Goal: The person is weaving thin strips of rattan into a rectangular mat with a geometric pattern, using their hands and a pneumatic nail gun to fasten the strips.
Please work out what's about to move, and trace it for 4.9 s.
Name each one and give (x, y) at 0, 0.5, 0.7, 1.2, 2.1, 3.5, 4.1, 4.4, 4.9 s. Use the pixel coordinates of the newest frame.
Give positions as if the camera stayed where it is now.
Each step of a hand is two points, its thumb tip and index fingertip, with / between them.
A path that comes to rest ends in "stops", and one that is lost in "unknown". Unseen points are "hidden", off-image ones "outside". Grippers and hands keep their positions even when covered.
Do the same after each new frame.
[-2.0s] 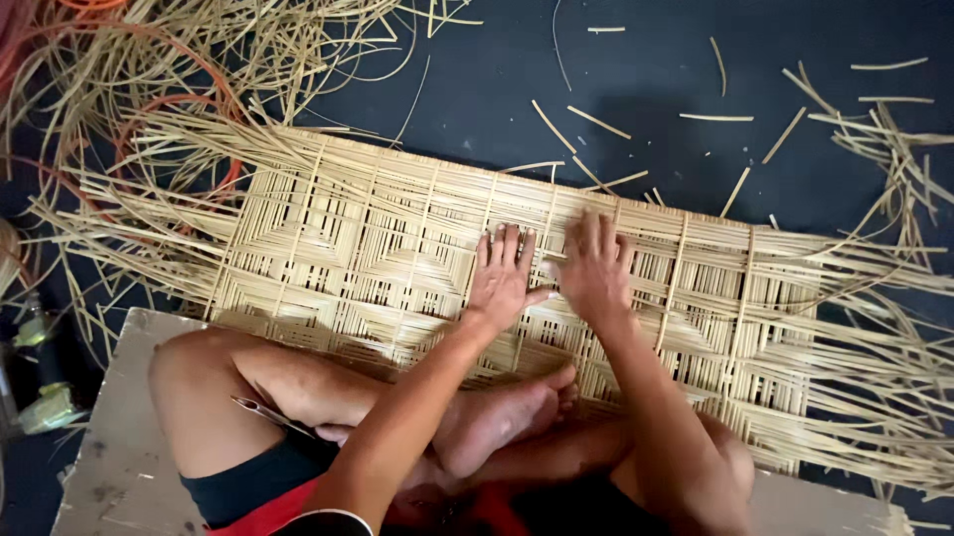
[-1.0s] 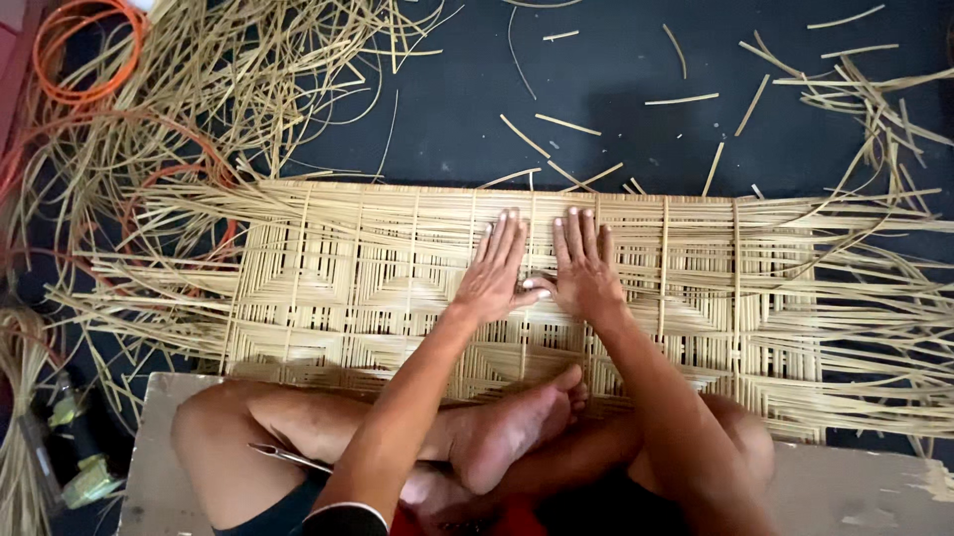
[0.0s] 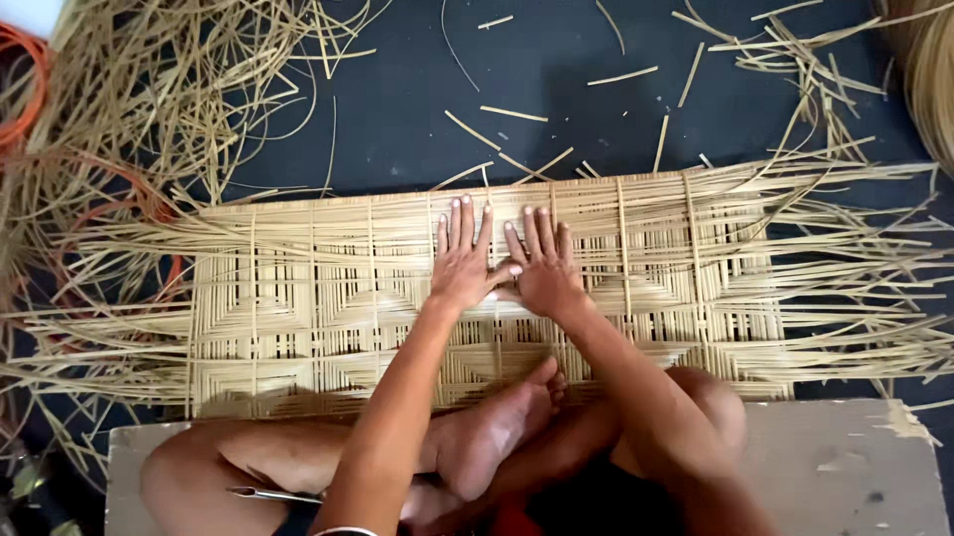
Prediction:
left hand: (526, 268)/(490, 209) (527, 259)/(482, 203) (521, 257)/(487, 200) (479, 287)/(450, 243) (522, 351)/(503, 308) (519, 352)/(501, 310) (514, 352)/(500, 314) (514, 352)/(496, 315) (509, 348)/(490, 315)
right hand: (508, 279)/(506, 226) (492, 295)/(510, 227) (511, 296)/(520, 216) (514, 290)/(526, 212) (510, 292)/(504, 217) (517, 294)/(492, 232) (519, 298)/(489, 236) (518, 306)/(490, 236) (517, 315)/(494, 234)

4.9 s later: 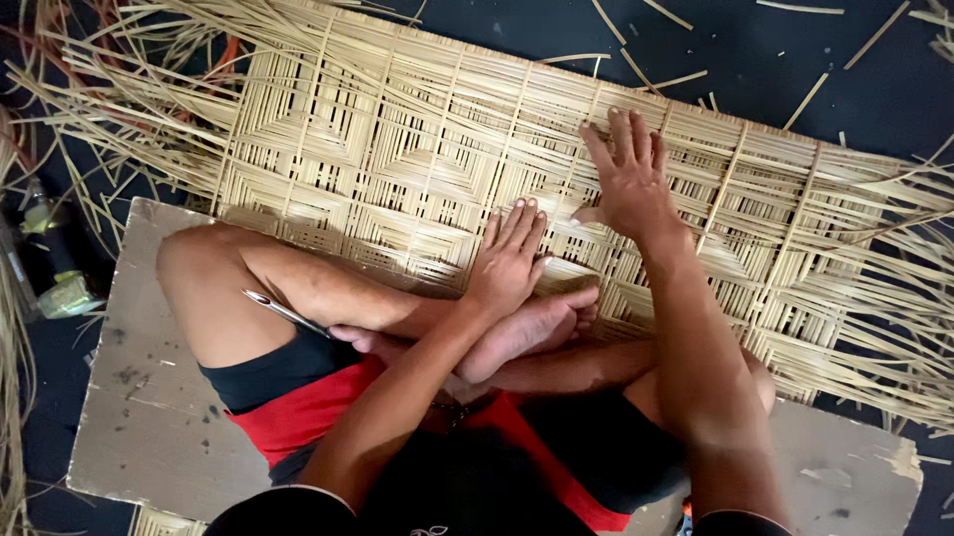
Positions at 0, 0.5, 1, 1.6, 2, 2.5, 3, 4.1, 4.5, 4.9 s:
right hand: (572, 228)/(585, 132) (568, 242)/(586, 132) (575, 227)/(589, 131) (579, 222)/(578, 137) (579, 225)/(579, 135) (577, 226)/(573, 140) (574, 227)/(570, 145) (587, 230)/(589, 144) (581, 232)/(578, 148) (578, 230)/(571, 150)

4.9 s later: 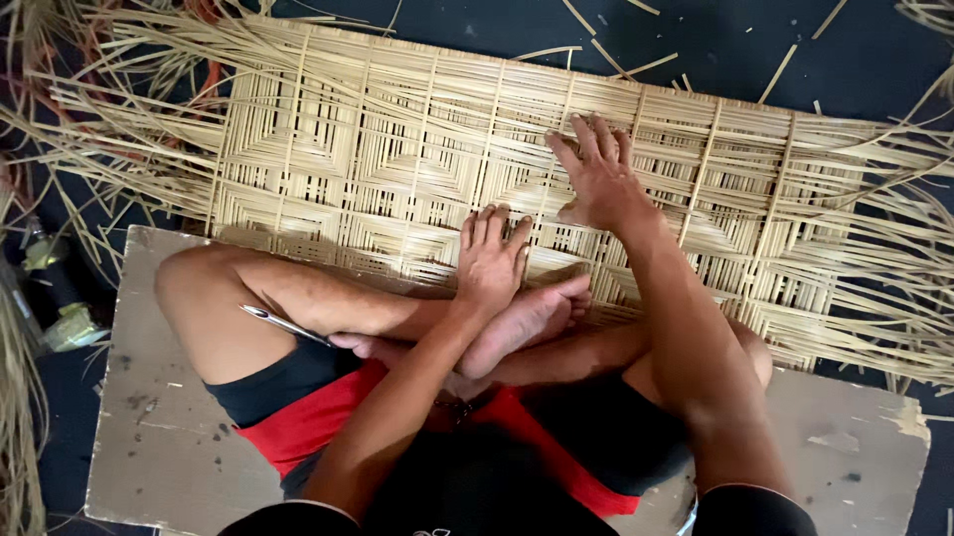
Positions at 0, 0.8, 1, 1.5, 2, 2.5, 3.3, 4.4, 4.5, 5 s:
left hand: (527, 249)/(530, 222) (520, 249)/(518, 219) (521, 249)/(516, 218) (521, 247)/(517, 212) (518, 183)/(494, 139) (443, 181)/(417, 122) (329, 120)/(309, 74) (339, 131)/(325, 84) (339, 132)/(324, 84) (344, 141)/(322, 95)
right hand: (564, 220)/(550, 141) (561, 220)/(543, 144) (557, 223)/(543, 146) (554, 212)/(554, 133) (518, 216)/(534, 149) (530, 193)/(545, 129) (391, 105)/(394, 100) (395, 102)/(398, 101) (391, 99)/(390, 95) (398, 109)/(401, 103)

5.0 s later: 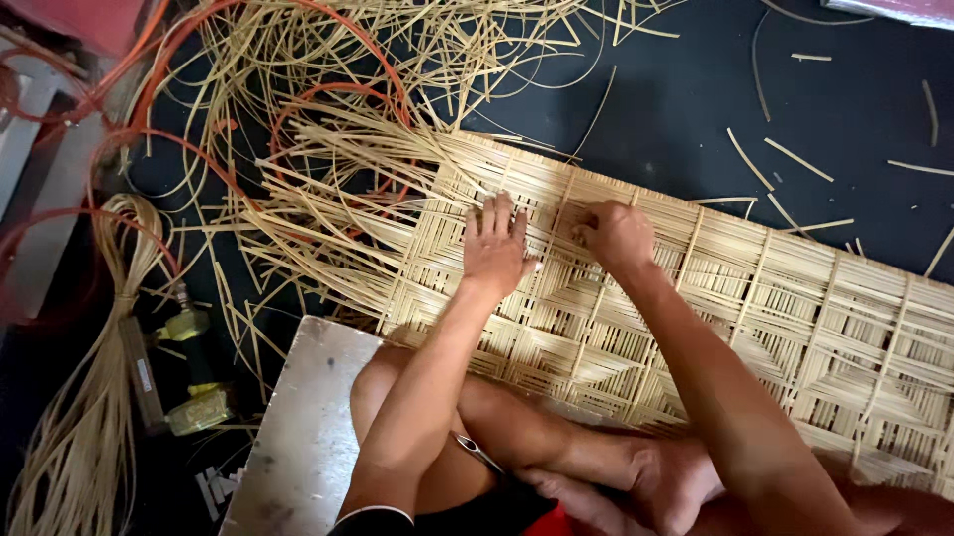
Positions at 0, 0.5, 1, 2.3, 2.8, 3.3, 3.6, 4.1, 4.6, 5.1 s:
left hand: (539, 264)/(521, 216) (534, 264)/(520, 211) (517, 250)/(501, 204) (511, 257)/(503, 203) (507, 259)/(502, 208) (508, 256)/(501, 208) stops
right hand: (578, 233)/(579, 226) (541, 221)/(543, 212) (527, 217)/(532, 210) (526, 222)/(523, 214) (528, 220)/(529, 215) (523, 212)/(523, 212) (539, 210)/(534, 213) (570, 289)/(607, 239) (660, 274)/(662, 274) (648, 262)/(658, 265)

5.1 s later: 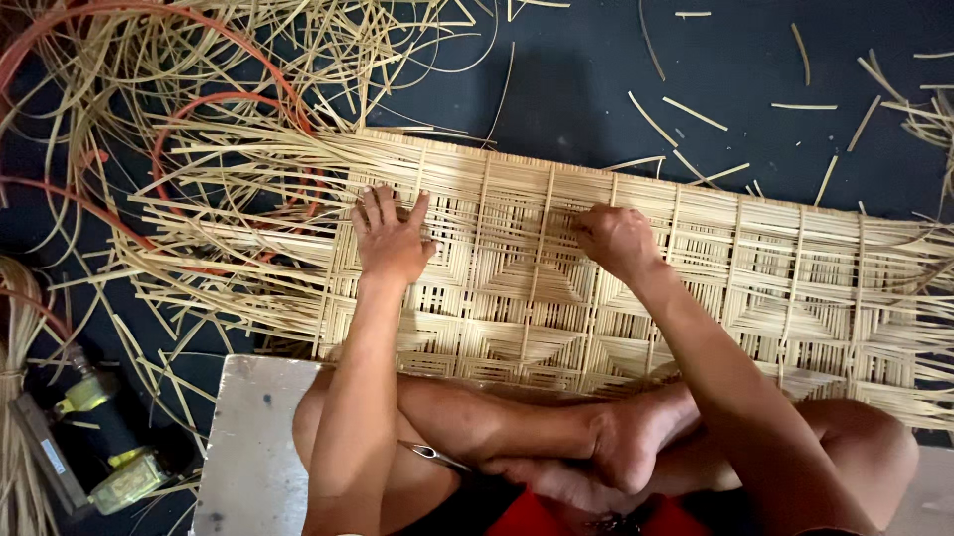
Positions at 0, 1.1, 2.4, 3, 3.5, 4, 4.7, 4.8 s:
left hand: (437, 246)/(425, 198) (438, 247)/(424, 199) (440, 243)/(425, 198) (438, 241)/(424, 196) (478, 246)/(446, 190) (475, 241)/(446, 189) (478, 246)/(454, 193) (484, 246)/(460, 193)
right hand: (574, 233)/(583, 235) (583, 249)/(568, 250) (625, 223)/(631, 215) (634, 231)/(630, 219) (609, 215)/(607, 213) (569, 214)/(572, 213) (564, 220)/(571, 207) (557, 221)/(573, 210)

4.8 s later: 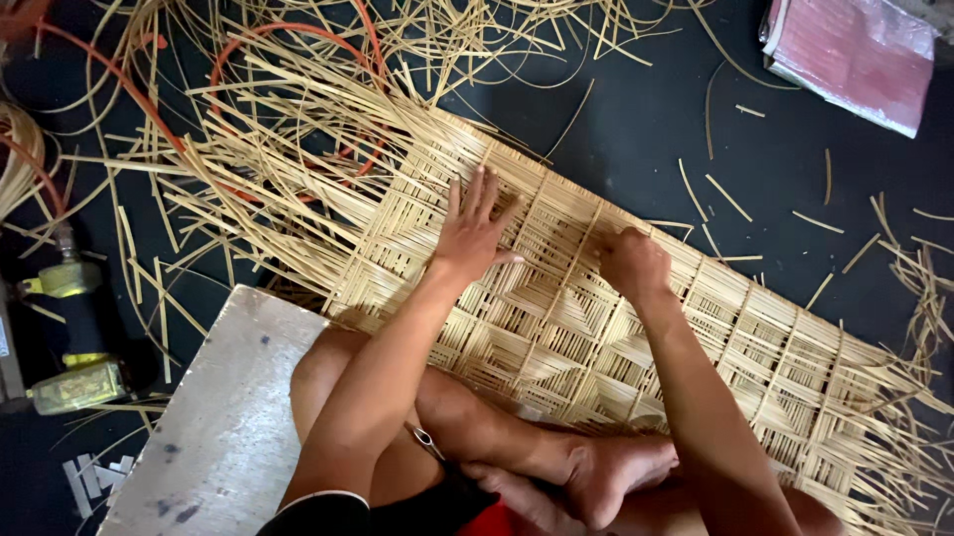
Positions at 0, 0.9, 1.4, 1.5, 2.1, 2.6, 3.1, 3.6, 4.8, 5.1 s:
left hand: (529, 257)/(520, 200) (524, 255)/(504, 189) (533, 260)/(518, 188) (533, 260)/(518, 191) (527, 257)/(517, 189) (526, 259)/(518, 191) (531, 258)/(520, 192) (534, 257)/(522, 195) (533, 243)/(507, 174) (531, 246)/(505, 176)
right hand: (593, 255)/(610, 250) (522, 189)/(520, 177) (523, 181)/(517, 171) (528, 162)/(523, 162) (536, 174)/(537, 160) (559, 183)/(558, 173) (602, 209)/(605, 203) (602, 210)/(604, 199) (512, 153)/(514, 150) (535, 174)/(544, 166)

